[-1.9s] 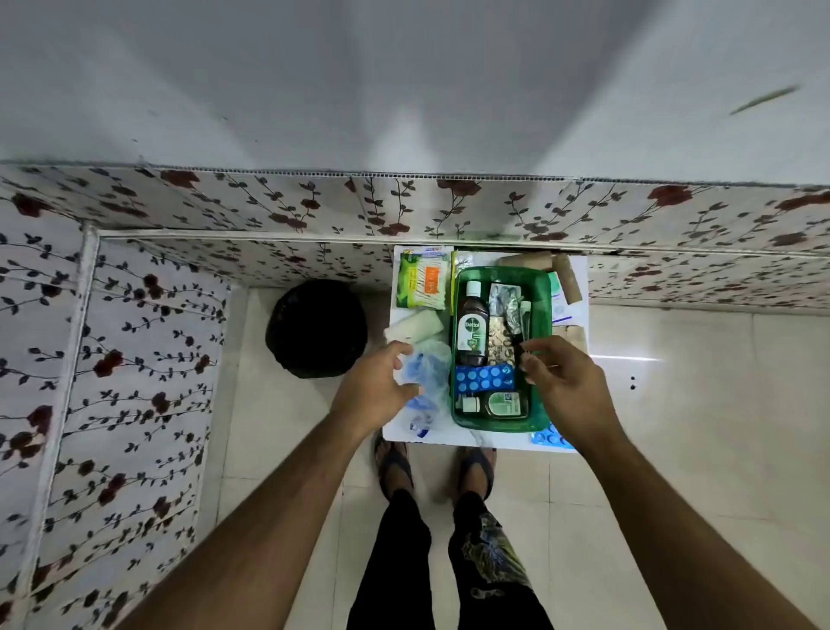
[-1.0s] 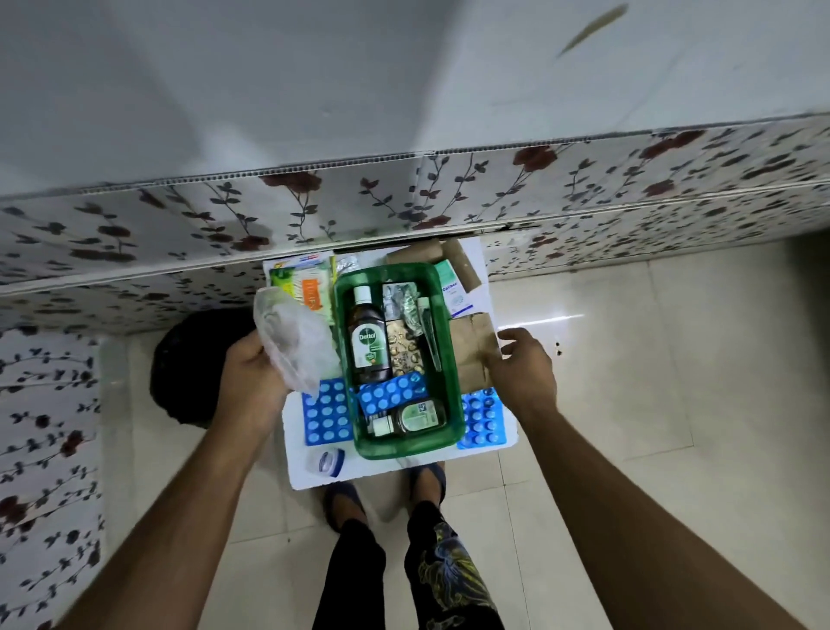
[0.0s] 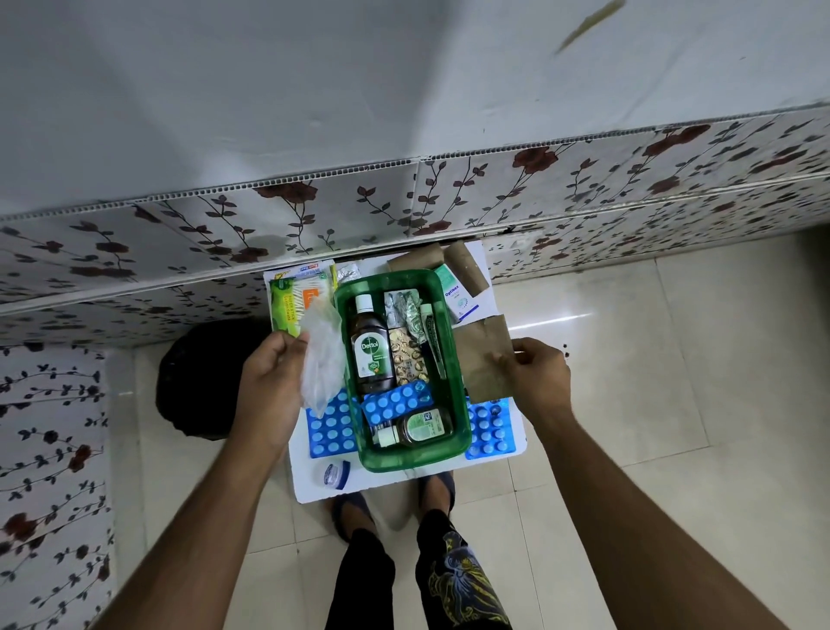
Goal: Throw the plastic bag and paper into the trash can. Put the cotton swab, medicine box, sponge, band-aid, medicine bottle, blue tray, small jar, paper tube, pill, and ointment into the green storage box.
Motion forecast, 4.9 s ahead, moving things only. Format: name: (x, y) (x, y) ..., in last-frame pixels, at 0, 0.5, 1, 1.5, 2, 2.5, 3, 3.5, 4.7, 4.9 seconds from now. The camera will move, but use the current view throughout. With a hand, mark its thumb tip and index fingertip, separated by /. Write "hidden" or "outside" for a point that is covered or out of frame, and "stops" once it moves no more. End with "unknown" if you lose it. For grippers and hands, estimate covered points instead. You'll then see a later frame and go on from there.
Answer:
clear plastic bag: (322, 353) (313, 358) (123, 420) (168, 397) hidden hidden hidden hidden hidden hidden
brown paper piece: (485, 359) (498, 332) (148, 391) (187, 387) (208, 376) (200, 387) hidden hidden hidden hidden
cotton swab packet: (300, 295) (300, 295) (300, 295) (300, 295) (300, 295) (300, 295) (300, 295) (300, 295) (300, 295) (374, 316)
left hand: (305, 342)/(309, 362) (308, 352)/(305, 329) (85, 419)/(103, 406) (150, 399)/(155, 393) (165, 388)/(168, 380) (153, 397)/(154, 388) (87, 430)/(87, 421) (245, 362)/(247, 357) (285, 303)/(283, 291) (350, 312)/(345, 293)
right hand: (499, 356)/(501, 354) (514, 325)/(507, 318) (228, 354)/(207, 354) (221, 379)/(220, 375) (224, 369)/(225, 373) (208, 375)/(218, 363) (155, 397)/(160, 378) (351, 375)/(340, 368) (455, 313)/(471, 292) (449, 311)/(467, 294)

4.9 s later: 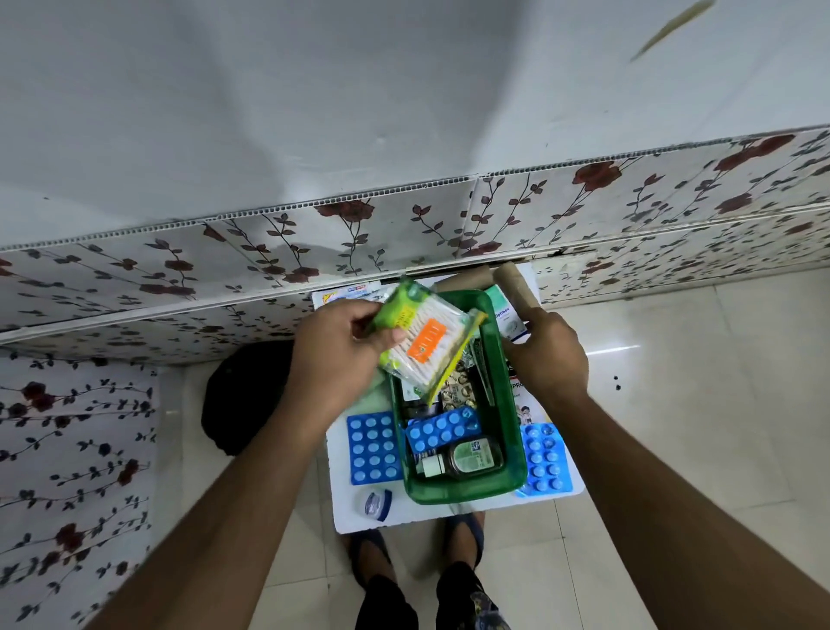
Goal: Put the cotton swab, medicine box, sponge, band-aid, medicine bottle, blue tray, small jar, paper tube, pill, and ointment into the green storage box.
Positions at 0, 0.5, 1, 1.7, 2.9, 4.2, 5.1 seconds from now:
cotton swab packet: (425, 336) (448, 350) (455, 342) (440, 346) stops
white and green medicine box: (506, 313) (520, 315) (525, 325) (476, 409) stops
white sponge roll: (339, 392) (339, 392) (339, 392) (371, 386) (362, 378) (371, 350) (438, 420)
Hansaplast band-aid packet: (523, 399) (523, 399) (523, 399) (523, 399) hidden (529, 380) (545, 361)
left hand: (402, 330)/(397, 311) (438, 333)/(429, 313) (443, 378)/(431, 326) (361, 401)/(369, 379) (356, 387)/(341, 370) (378, 350)/(367, 325) (439, 413)/(420, 384)
right hand: (499, 334)/(517, 317) (521, 338)/(530, 327) (525, 351)/(541, 334) (466, 451)/(503, 431) (480, 340)/(472, 338) (533, 357)/(546, 362) (573, 335)/(585, 329)

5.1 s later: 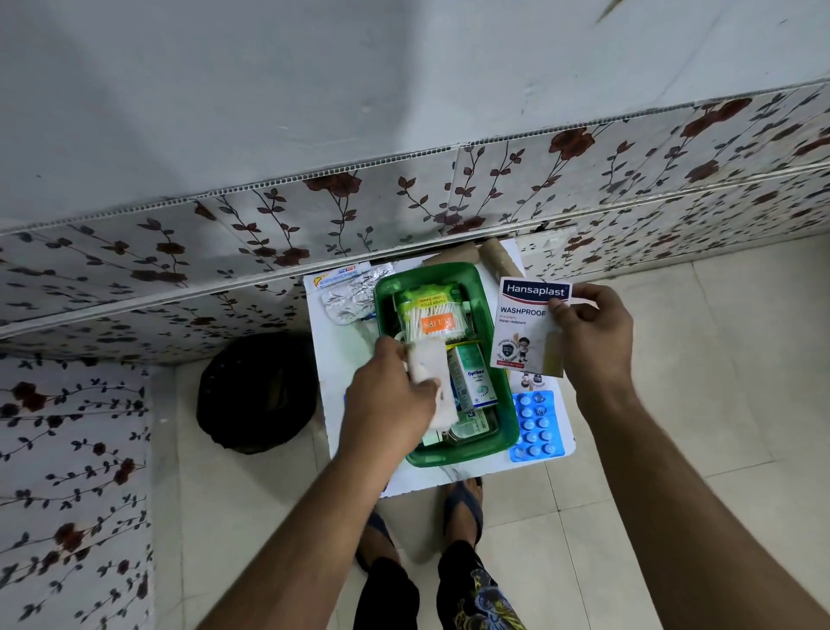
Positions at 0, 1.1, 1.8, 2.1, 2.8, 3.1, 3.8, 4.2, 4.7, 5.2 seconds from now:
white sponge roll: (432, 382) (433, 418) stops
Hansaplast band-aid packet: (532, 326) (397, 344) (410, 400) (410, 400) (401, 410) hidden hidden hidden hidden hidden
blue blister tray of pills: (373, 422) (373, 422) (373, 422) (373, 422) (370, 423) (314, 378) (370, 365) (445, 318) (449, 314) (454, 308)
blue blister tray of pills: (536, 426) (536, 426) (536, 426) (536, 426) (536, 426) (536, 426) (553, 403) (549, 376) (556, 354) (413, 321)
left hand: (433, 377)/(413, 351) (342, 377)/(351, 372) (342, 379)/(352, 375) (336, 387)/(349, 381) (377, 413)/(344, 399) (319, 371)/(308, 362) (373, 340)/(374, 327) (446, 305)/(432, 283) (448, 342)/(429, 299) (337, 348)/(344, 329)
right hand: (557, 298)/(567, 292) (395, 336)/(397, 319) (399, 377)/(402, 378) (404, 382)/(407, 387) (540, 337)/(534, 339) (550, 390)/(555, 378) (553, 396)/(565, 384) (550, 367)/(564, 356) (562, 345)/(572, 336) (415, 314)/(434, 293)

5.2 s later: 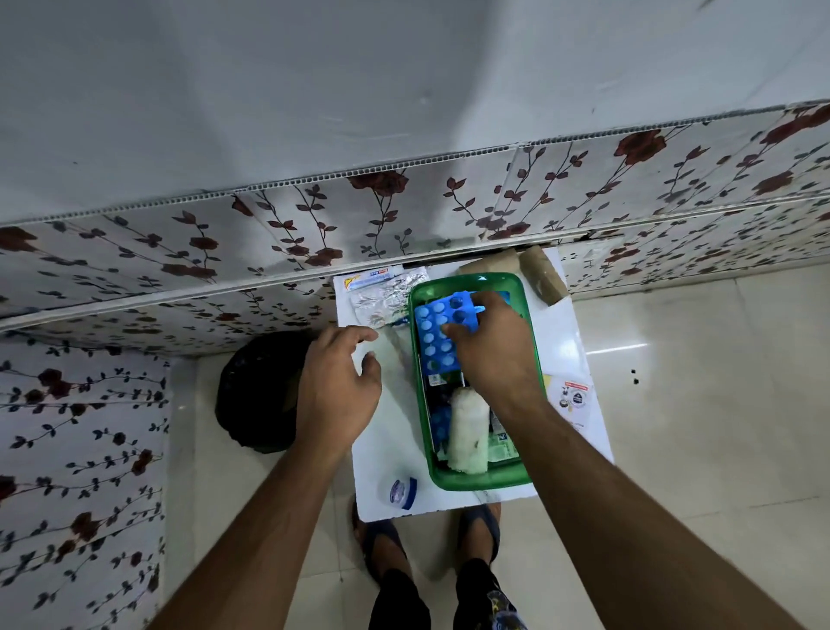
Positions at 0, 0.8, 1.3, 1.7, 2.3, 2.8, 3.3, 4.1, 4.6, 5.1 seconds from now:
small jar with blue lid: (402, 492) (402, 492) (400, 490) (379, 431) (400, 363) (392, 375) (381, 368) (441, 374) (475, 388) (454, 383)
Hansaplast band-aid packet: (568, 400) (568, 400) (568, 400) (568, 400) (575, 422) (476, 422) (438, 418) (430, 422) stops
left hand: (368, 356)/(375, 336) (362, 368)/(373, 348) (409, 522)/(410, 465) (391, 443)/(376, 430) (414, 368)/(405, 349) (407, 378)/(394, 360) (390, 375)/(384, 352) (452, 376)/(442, 353) (475, 396)/(462, 375) (474, 388)/(450, 376)
right hand: (452, 324)/(471, 302) (470, 342)/(476, 327) (578, 349)/(564, 349) (600, 382)/(592, 376) (561, 410)/(580, 398) (490, 396)/(489, 418) (438, 411)/(442, 436) (529, 380)/(519, 392) (596, 380)/(576, 381) (579, 362)/(563, 363)

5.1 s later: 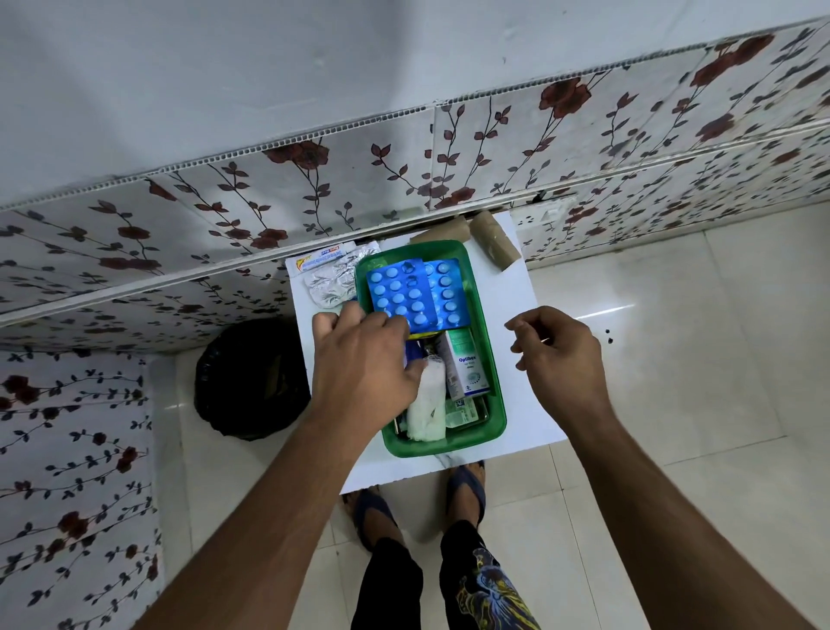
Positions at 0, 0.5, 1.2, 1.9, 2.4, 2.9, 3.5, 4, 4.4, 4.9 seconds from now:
brown paper tube: (494, 240) (488, 232) (532, 263) (552, 261) (547, 266) (519, 307) (526, 316) (522, 318) (506, 319) (401, 393)
brown paper tube: (441, 233) (441, 233) (458, 227) (476, 202) (494, 176) (427, 387) (449, 412) (469, 416) (469, 416) hidden
left hand: (422, 356)/(399, 346) (366, 281)/(370, 279) (453, 218)/(444, 218) (457, 215)/(453, 211) (478, 194)/(476, 175) (438, 376)/(411, 352) (426, 410)/(424, 383) (443, 418)/(447, 400) (438, 421)/(442, 406) (319, 381)/(333, 372)
right hand: (525, 322)/(509, 325) (486, 247)/(505, 234) (523, 274)/(535, 272) (541, 275)/(554, 271) (537, 278)/(549, 275) (510, 319)/(520, 314) (519, 327)/(529, 320) (514, 330)/(525, 321) (499, 334)/(509, 320) (390, 397)/(410, 401)

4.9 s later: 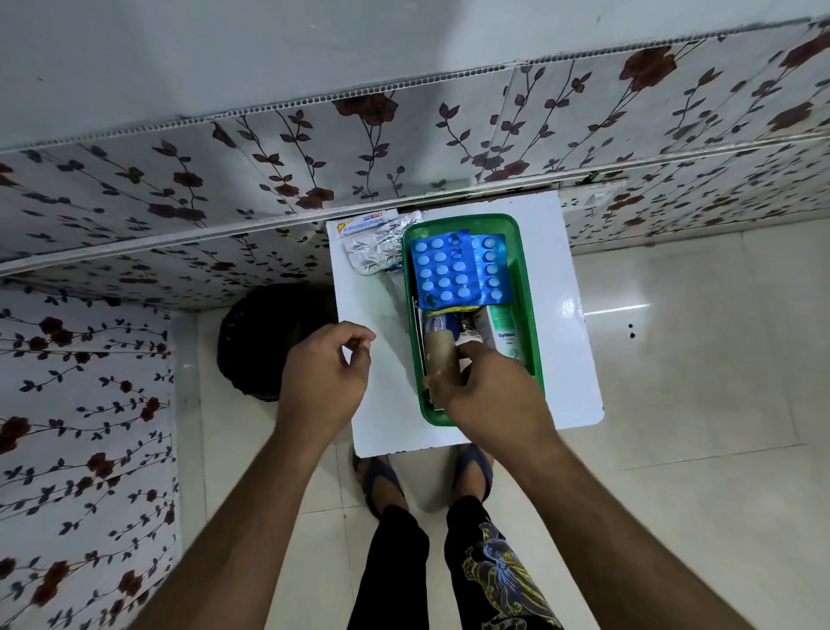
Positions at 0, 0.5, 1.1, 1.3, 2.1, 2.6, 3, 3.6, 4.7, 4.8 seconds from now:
silver foil pill strip: (377, 244) (377, 244) (377, 244) (377, 244) (379, 242) (277, 277) (257, 291) (248, 282) (475, 277) (476, 277)
white ointment tube: (367, 221) (367, 221) (367, 221) (367, 221) (367, 221) (367, 221) (341, 234) (334, 213) (525, 277) (526, 275)
left hand: (360, 345)/(374, 338) (368, 346)/(379, 339) (368, 346)/(381, 340) (362, 344)/(375, 335) (372, 264)/(343, 257) (276, 308)/(272, 304) (261, 321)/(255, 315) (246, 309)/(247, 291) (443, 271)/(422, 274) (454, 285)/(453, 256)
right hand: (432, 366)/(449, 373) (435, 358)/(441, 336) (438, 354)/(449, 347) (451, 336)/(463, 332) (448, 208)/(443, 205) (367, 223)/(367, 218) (351, 220)/(353, 224) (334, 222)/(349, 229) (532, 260)/(526, 266) (533, 258)/(526, 263)

